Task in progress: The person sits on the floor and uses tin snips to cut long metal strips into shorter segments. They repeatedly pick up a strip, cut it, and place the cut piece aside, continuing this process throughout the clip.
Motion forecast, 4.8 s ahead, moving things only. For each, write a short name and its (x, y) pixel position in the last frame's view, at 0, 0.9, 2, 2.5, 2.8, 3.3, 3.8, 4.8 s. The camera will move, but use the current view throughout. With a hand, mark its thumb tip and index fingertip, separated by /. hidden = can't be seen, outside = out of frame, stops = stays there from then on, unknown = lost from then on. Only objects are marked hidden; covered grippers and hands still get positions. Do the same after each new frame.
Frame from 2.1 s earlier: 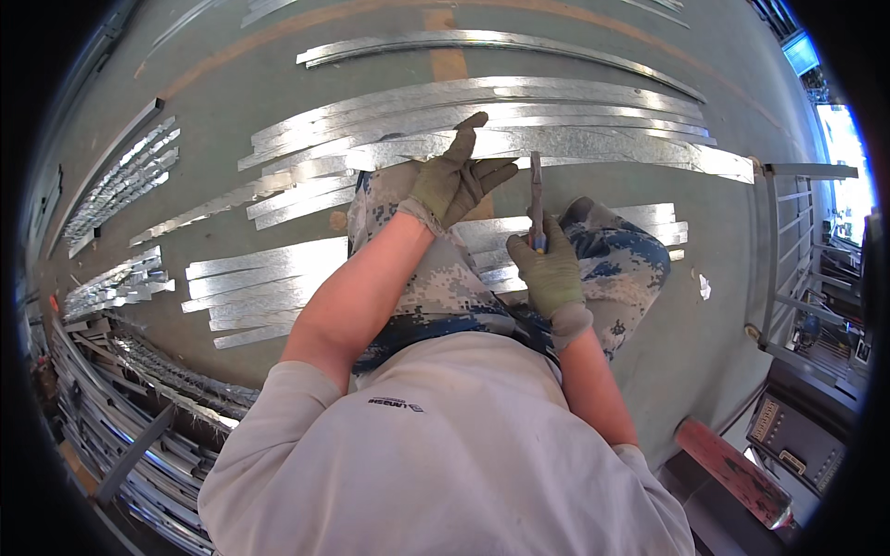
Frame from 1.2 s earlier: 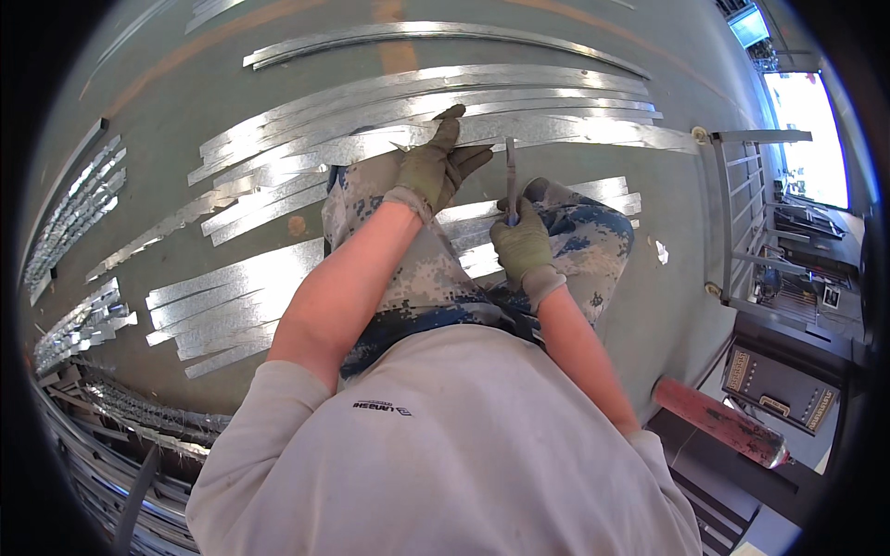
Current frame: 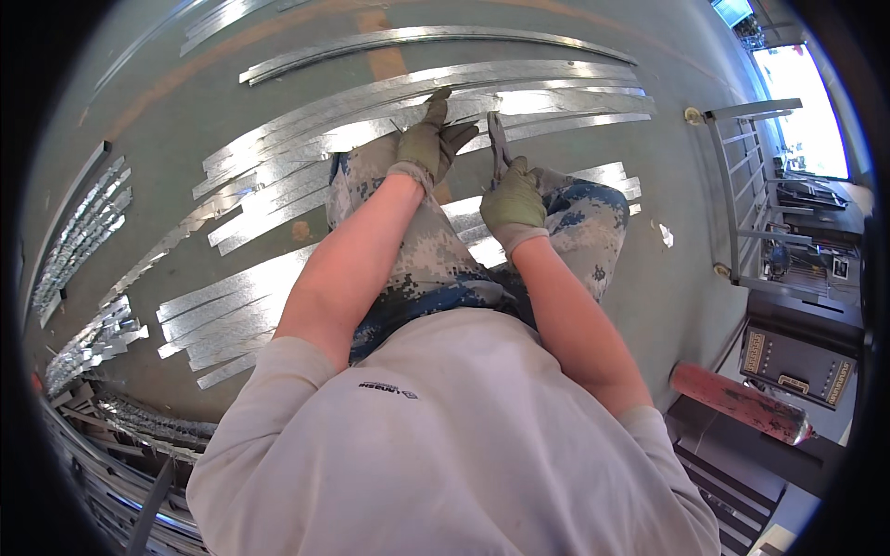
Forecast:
pliers with red and blue-yellow handles: (498, 147) (488, 168) (485, 168) (483, 164) (486, 160) (488, 176) (550, 164) (569, 155)
long notched galvanized metal strip: (375, 128) (372, 133) (384, 126) (391, 123) (393, 121) (387, 122) (418, 117) (457, 111)
left hand: (436, 100)/(447, 91) (428, 103)/(442, 96) (429, 96)/(447, 95) (421, 101)/(439, 97) (421, 103)/(437, 97) (427, 103)/(445, 91) (493, 121)/(504, 113) (532, 101)/(546, 104)
right hand: (497, 191)/(528, 159) (479, 191)/(492, 175) (484, 198)/(478, 190) (483, 197)/(465, 185) (492, 196)/(462, 185) (485, 210)/(469, 192) (537, 180)/(532, 171) (556, 179)/(556, 175)

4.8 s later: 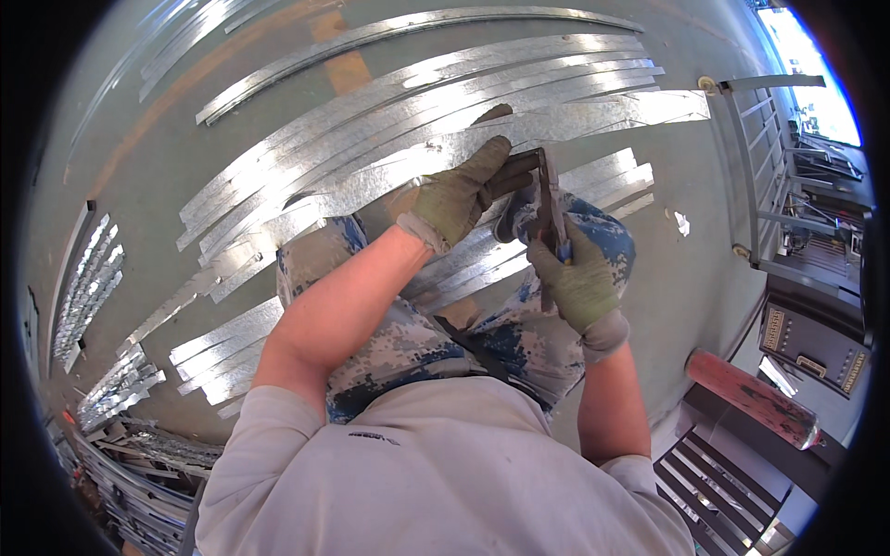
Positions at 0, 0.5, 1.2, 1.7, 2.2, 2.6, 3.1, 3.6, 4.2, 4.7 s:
pliers with red and blue-yellow handles: (551, 206) (555, 202) (557, 202) (556, 199) (544, 179) (535, 175) (551, 210) (526, 201) stops
long notched galvanized metal strip: (396, 170) (395, 171) (389, 173) (389, 174) (390, 174) (377, 168) (364, 175) stops
left hand: (494, 142)/(518, 137) (497, 143)/(520, 142) (501, 146)/(515, 145) (500, 142)/(516, 144) (495, 135)/(510, 145) (481, 131)/(492, 128) (453, 121)/(483, 106) (447, 121)/(479, 108) stops
right hand: (531, 247)/(534, 230) (535, 243)/(546, 212) (537, 255)/(547, 198) (545, 238)/(551, 194) (538, 235)/(565, 183) (532, 236)/(567, 182) (544, 257)/(556, 217) (522, 247)/(532, 208) (511, 240)/(522, 214) (512, 240)/(522, 223)

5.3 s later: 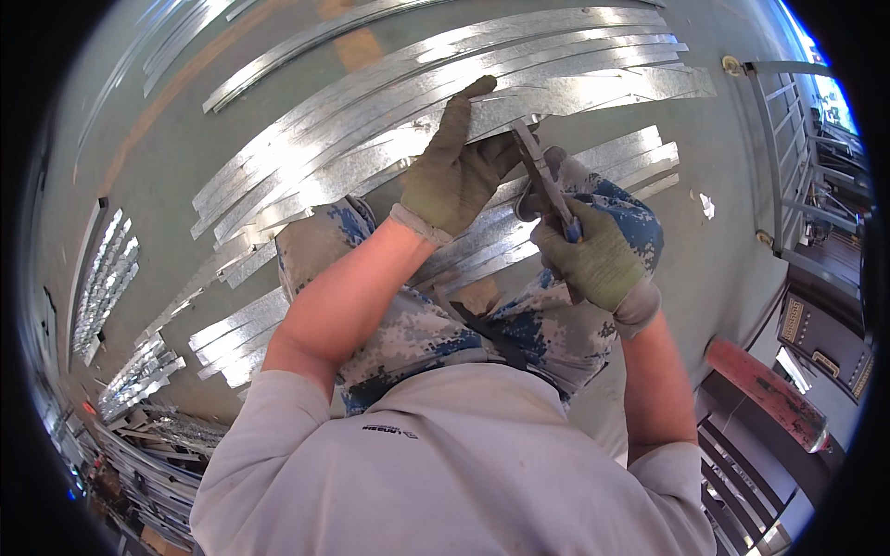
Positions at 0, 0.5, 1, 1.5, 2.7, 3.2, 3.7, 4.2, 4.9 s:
pliers with red and blue-yellow handles: (545, 182) (543, 186) (546, 187) (535, 192) (740, 180) (737, 213) (686, 160) (682, 157) (522, 234)
long notched galvanized metal strip: (387, 153) (386, 154) (392, 156) (384, 157) (251, 262) (251, 293) (270, 276) (277, 272) (339, 200)
left hand: (454, 101)/(493, 84) (441, 100)/(489, 89) (456, 108)/(497, 94) (451, 104)/(488, 84) (308, 197)/(327, 153) (275, 227)/(281, 195) (316, 211)/(331, 192) (360, 196)/(379, 194) (444, 157)/(458, 150)
right hand: (541, 231)/(534, 215) (545, 236)/(529, 219) (551, 247)/(524, 229) (533, 255)/(507, 219) (783, 162)/(745, 78) (773, 218)/(744, 124) (697, 154)/(659, 95) (692, 149)/(654, 97) (503, 265)/(506, 251)

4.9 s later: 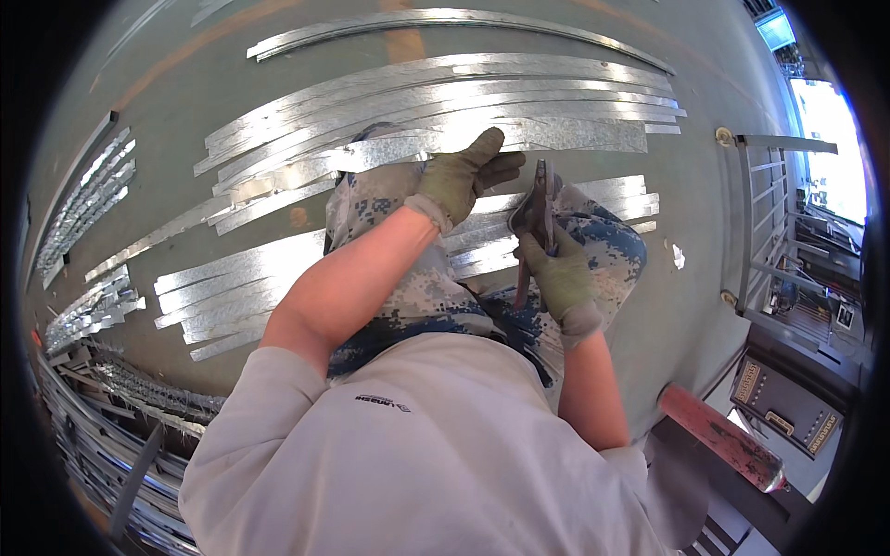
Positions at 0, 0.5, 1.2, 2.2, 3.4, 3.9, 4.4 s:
pliers with red and blue-yellow handles: (541, 215) (536, 205) (542, 198) (534, 189) (530, 174) (522, 183) (530, 178)
long notched galvanized metal strip: (389, 149) (386, 150) (383, 150) (378, 149) (372, 144) stops
left hand: (494, 136)/(503, 136) (493, 136)/(507, 137) (491, 133)/(508, 133) (493, 134)/(503, 134) (482, 116)/(488, 120) (487, 128)/(491, 142) (481, 120)/(486, 126)
right hand: (522, 236)/(522, 230) (523, 221)/(532, 203) (518, 223)/(536, 199) (523, 233)/(550, 185) (519, 221)/(557, 177) (514, 232)/(549, 199) (532, 223)/(567, 182)

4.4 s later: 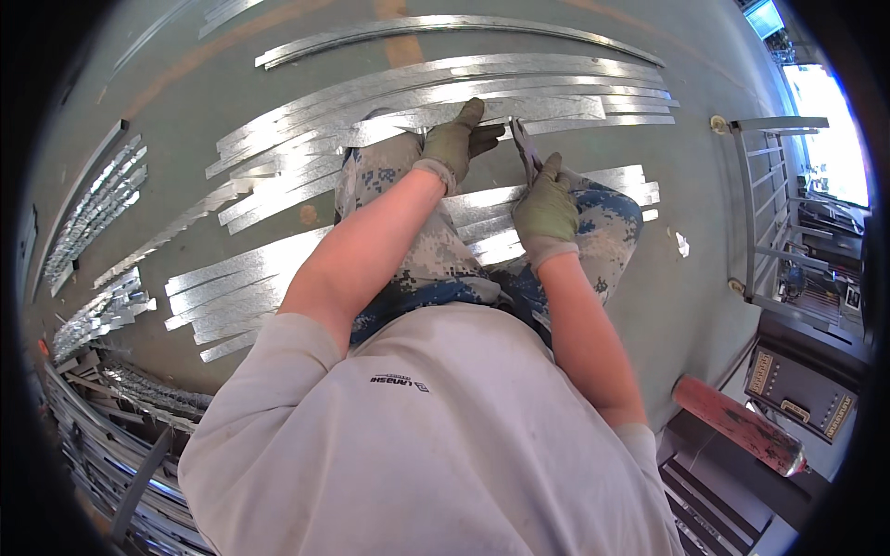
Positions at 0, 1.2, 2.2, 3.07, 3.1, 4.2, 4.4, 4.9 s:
pliers with red and blue-yellow handles: (527, 154) (511, 167) (511, 163) (504, 158) (503, 158) (588, 159) (584, 161) (593, 156)
long notched galvanized metal strip: (378, 131) (368, 133) (372, 131) (389, 118) (388, 118) (404, 113) stops
left hand: (478, 103)/(483, 111) (463, 94)/(484, 91) (442, 87)/(480, 88) (443, 91)/(474, 87) (444, 90)/(474, 85) (483, 81)/(509, 71) stops
right hand: (532, 196)/(561, 155) (504, 200)/(516, 172) (506, 190)/(507, 182) (500, 199)/(480, 183) (498, 198)/(479, 181) (569, 188)/(570, 173) (567, 189)/(567, 177) (579, 187)/(589, 163)

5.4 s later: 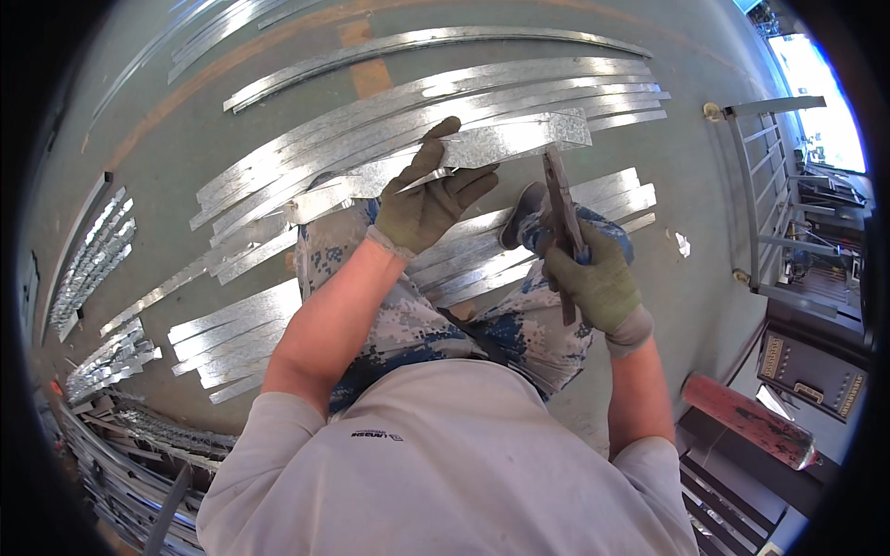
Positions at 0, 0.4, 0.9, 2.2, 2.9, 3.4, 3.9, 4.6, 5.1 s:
pliers with red and blue-yellow handles: (563, 208) (560, 215) (549, 214) (570, 195) (568, 198) (569, 205) (567, 204) (550, 227) (542, 215)
long notched galvanized metal strip: (355, 185) (376, 177) (368, 182) (345, 190) stops
right hand: (550, 250)/(543, 231) (554, 268)/(530, 241) (543, 262)/(525, 227) (556, 235)/(562, 197) (556, 237)/(560, 206) (548, 239)/(556, 212) (546, 236)/(550, 213) (534, 251)/(537, 232) (526, 235)/(521, 214)

